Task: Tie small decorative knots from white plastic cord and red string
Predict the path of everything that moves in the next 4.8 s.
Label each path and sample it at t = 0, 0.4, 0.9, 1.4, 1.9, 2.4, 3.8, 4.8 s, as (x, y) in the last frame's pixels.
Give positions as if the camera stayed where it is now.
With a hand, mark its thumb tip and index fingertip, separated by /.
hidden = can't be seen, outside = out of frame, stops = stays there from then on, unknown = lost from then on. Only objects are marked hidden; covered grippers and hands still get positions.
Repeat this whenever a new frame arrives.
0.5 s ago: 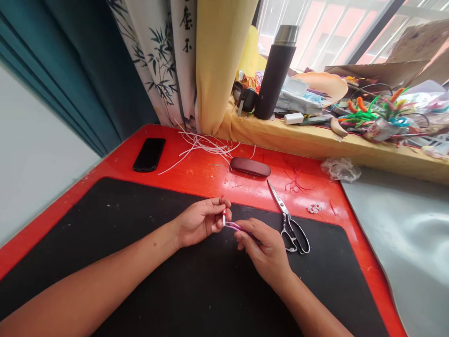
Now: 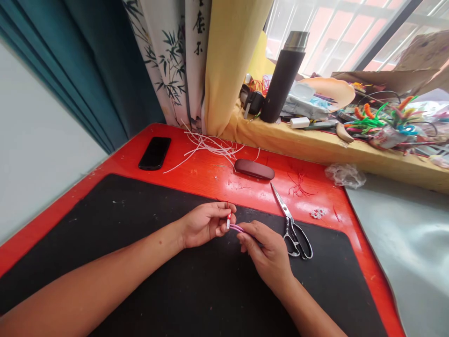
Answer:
purple curved tweezers: (240, 229) (240, 230) (240, 230) (249, 219) (243, 223) (248, 239) (250, 237) (263, 219)
left hand: (232, 213)/(234, 212) (232, 214)/(234, 212) (233, 214)/(235, 212) (235, 209)/(239, 207) (241, 217)/(242, 217) (240, 214)/(235, 218) (234, 213)/(233, 212) (238, 214)/(238, 213)
right hand: (239, 234)/(234, 233) (239, 233)/(234, 233) (239, 232)/(232, 231) (247, 222)/(239, 219) (243, 221)/(235, 222) (241, 225)/(235, 216) (242, 242)/(239, 236) (252, 223)/(248, 224)

